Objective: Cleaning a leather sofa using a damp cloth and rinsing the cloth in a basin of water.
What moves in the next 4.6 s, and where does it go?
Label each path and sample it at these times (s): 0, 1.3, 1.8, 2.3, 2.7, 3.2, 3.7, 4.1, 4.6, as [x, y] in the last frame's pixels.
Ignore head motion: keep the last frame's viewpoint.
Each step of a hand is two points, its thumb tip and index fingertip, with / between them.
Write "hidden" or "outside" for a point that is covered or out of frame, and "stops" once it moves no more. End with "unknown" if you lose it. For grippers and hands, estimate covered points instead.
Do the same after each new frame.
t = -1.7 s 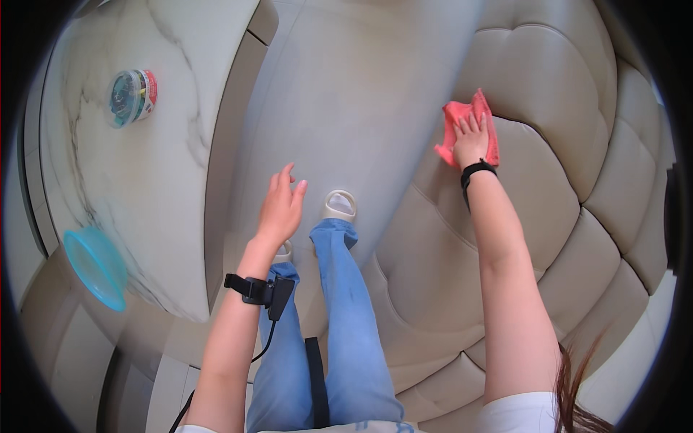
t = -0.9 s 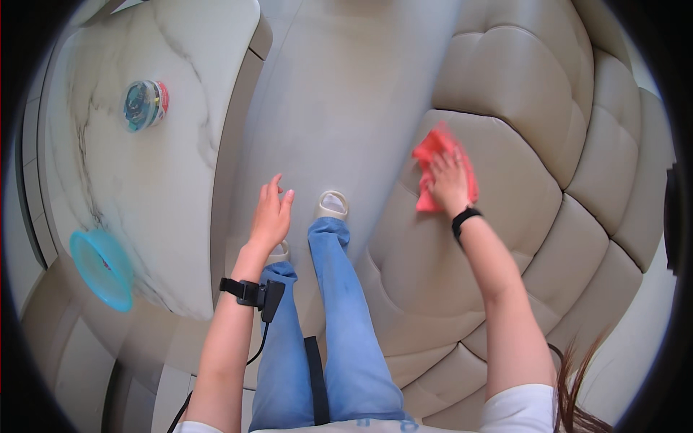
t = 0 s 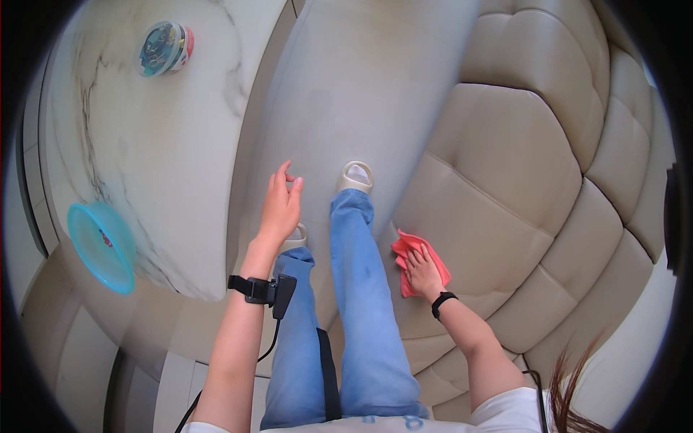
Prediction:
coral pink cloth: [420, 263] [480, 153] [394, 283] [411, 192] [384, 247] [415, 289] [456, 302] [464, 300] [429, 301]
left hand: [298, 176]/[289, 160] [322, 168]/[311, 144] [306, 219]/[295, 197] [295, 207]/[284, 186] [301, 215]/[292, 195] [313, 213]/[309, 191] [349, 230]/[348, 206] [347, 230]/[346, 204] [318, 251]/[312, 223]
right hand: [407, 269]/[405, 252] [465, 163]/[468, 145] [386, 289]/[384, 273] [395, 203]/[402, 184] [378, 264]/[377, 247] [398, 285]/[419, 280] [463, 296]/[467, 301] [474, 297]/[472, 302] [434, 298]/[434, 307]

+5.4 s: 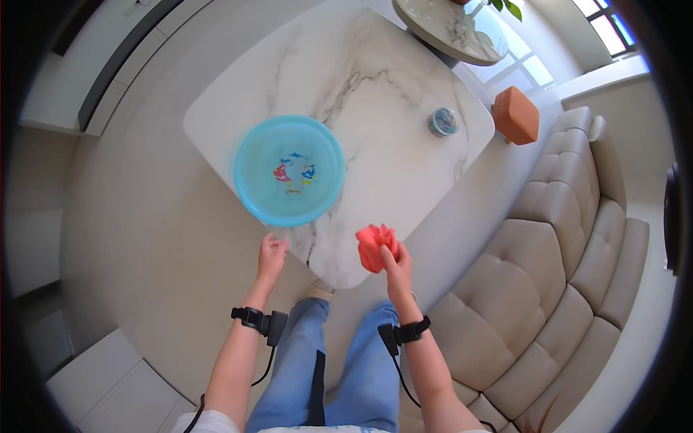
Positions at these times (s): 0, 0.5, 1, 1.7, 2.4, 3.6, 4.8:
coral pink cloth: [376, 246] [268, 184] [319, 184] [423, 257] [467, 291] [603, 222] [528, 95]
turquoise plastic basin: [289, 171] [289, 171] [279, 177] [292, 176] [395, 191] [614, 151] [497, 45]
left hand: [286, 237]/[272, 230] [265, 215]/[257, 218] [274, 213]/[270, 209] [277, 224]/[272, 211] [335, 247]/[324, 219] [576, 156]/[571, 150] [488, 88]/[474, 82]
right hand: [384, 242]/[383, 239] [267, 184]/[274, 175] [344, 165]/[338, 166] [446, 250]/[439, 243] [480, 266]/[478, 272] [607, 197]/[602, 200] [513, 75]/[507, 73]

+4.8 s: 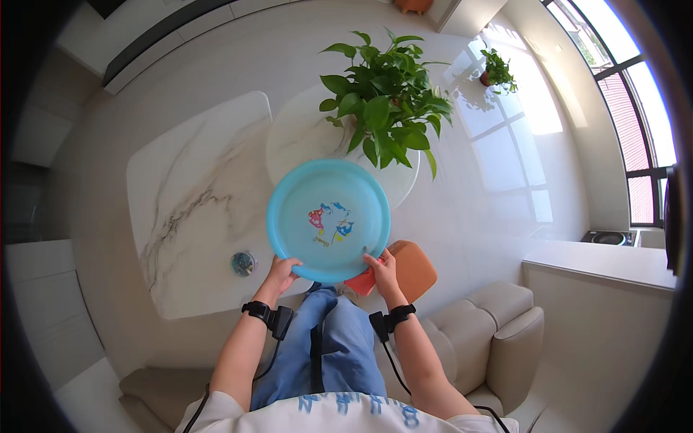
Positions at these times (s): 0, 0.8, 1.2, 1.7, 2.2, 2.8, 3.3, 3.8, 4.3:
coral pink cloth: [363, 281] [367, 235] [361, 224] [308, 170] [309, 162] [316, 173] [299, 183] [308, 188] [316, 186]
turquoise plastic basin: [328, 220] [318, 186] [311, 185] [319, 184] stops
left hand: [298, 258]/[298, 244] [304, 229]/[303, 221] [295, 221]/[289, 221] [273, 225]/[260, 222] [279, 229]/[268, 218] [276, 226]/[267, 215] [299, 177]/[305, 172] [320, 184]/[314, 178] [333, 198]/[327, 189]
right hand: [362, 251]/[363, 243] [360, 208]/[363, 208] [359, 216]/[354, 209] [311, 180]/[304, 173] [313, 165]/[309, 158] [320, 178]/[316, 165] [306, 179]/[303, 170] [306, 167]/[303, 175] [303, 157]/[314, 178]

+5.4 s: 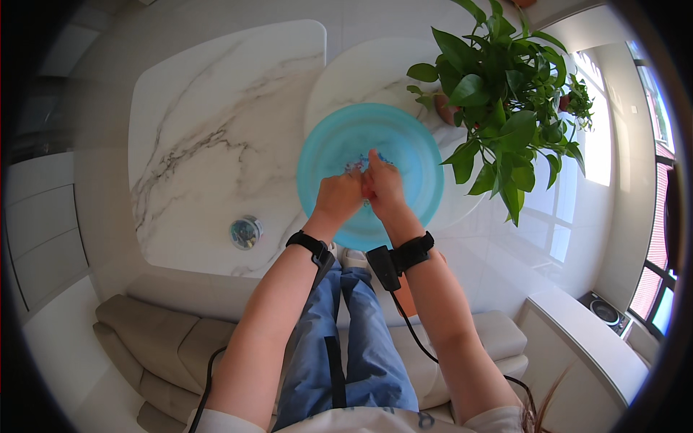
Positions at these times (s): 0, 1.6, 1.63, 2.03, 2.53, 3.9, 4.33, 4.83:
coral pink cloth: [367, 188] [397, 239] [401, 244] [423, 274] [485, 360] outside outside outside
left hand: [358, 182]/[355, 178] [382, 229]/[354, 209] [385, 228]/[358, 208] [414, 209]/[405, 215] [476, 352]/[509, 327] outside outside outside
right hand: [372, 145]/[375, 172] [440, 230]/[440, 226] [446, 229]/[446, 226] [439, 293]/[446, 280] [510, 368]/[505, 356] outside outside outside

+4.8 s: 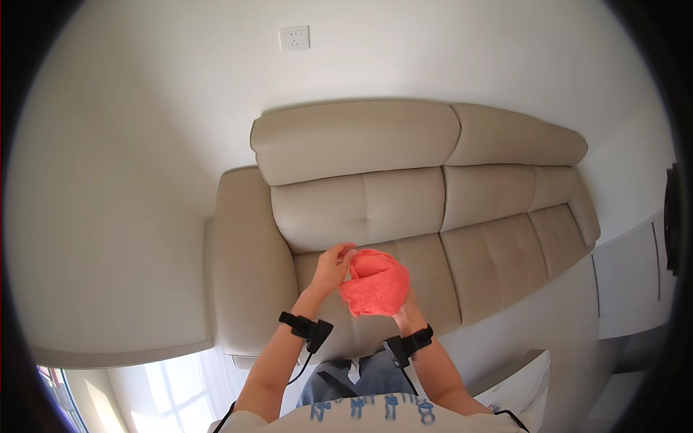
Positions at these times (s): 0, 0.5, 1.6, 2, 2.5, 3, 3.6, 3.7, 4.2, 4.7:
coral pink cloth: [375, 283] [438, 198] [448, 132] [433, 132] [384, 134] [422, 133] [280, 140] [278, 146] [290, 157] [285, 183]
left hand: [354, 251]/[355, 246] [291, 174]/[286, 164] unknown
right hand: [388, 265]/[370, 257] [450, 187]/[446, 183] [434, 121]/[440, 114] [421, 127]/[422, 114] [367, 132]/[369, 116] [412, 125]/[418, 113] [261, 145]/[257, 128] [268, 158]/[256, 144] [283, 162]/[275, 154] [280, 192]/[269, 184]

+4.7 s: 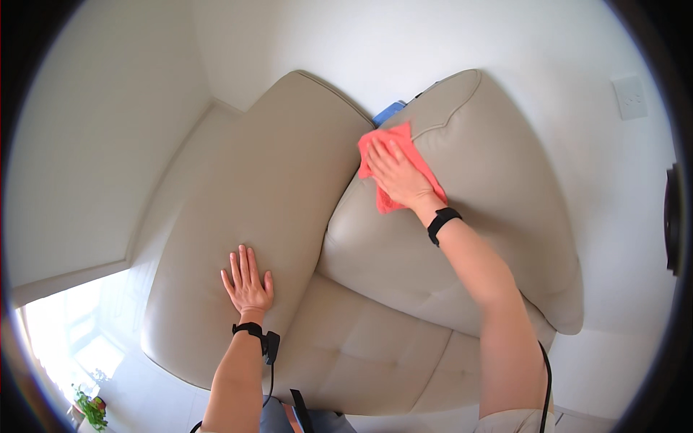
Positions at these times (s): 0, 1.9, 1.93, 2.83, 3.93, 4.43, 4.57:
coral pink cloth: [398, 168] [538, 216] [542, 222] [553, 286] [368, 206] [455, 285] [423, 252]
left hand: [264, 269]/[248, 246] [248, 263]/[233, 241] [249, 263]/[233, 241] unknown
right hand: [379, 171]/[373, 146] [529, 214]/[553, 199] [538, 221]/[559, 208] [565, 281]/[565, 275] [372, 197]/[374, 195] [440, 267]/[453, 260] [405, 243]/[420, 230]

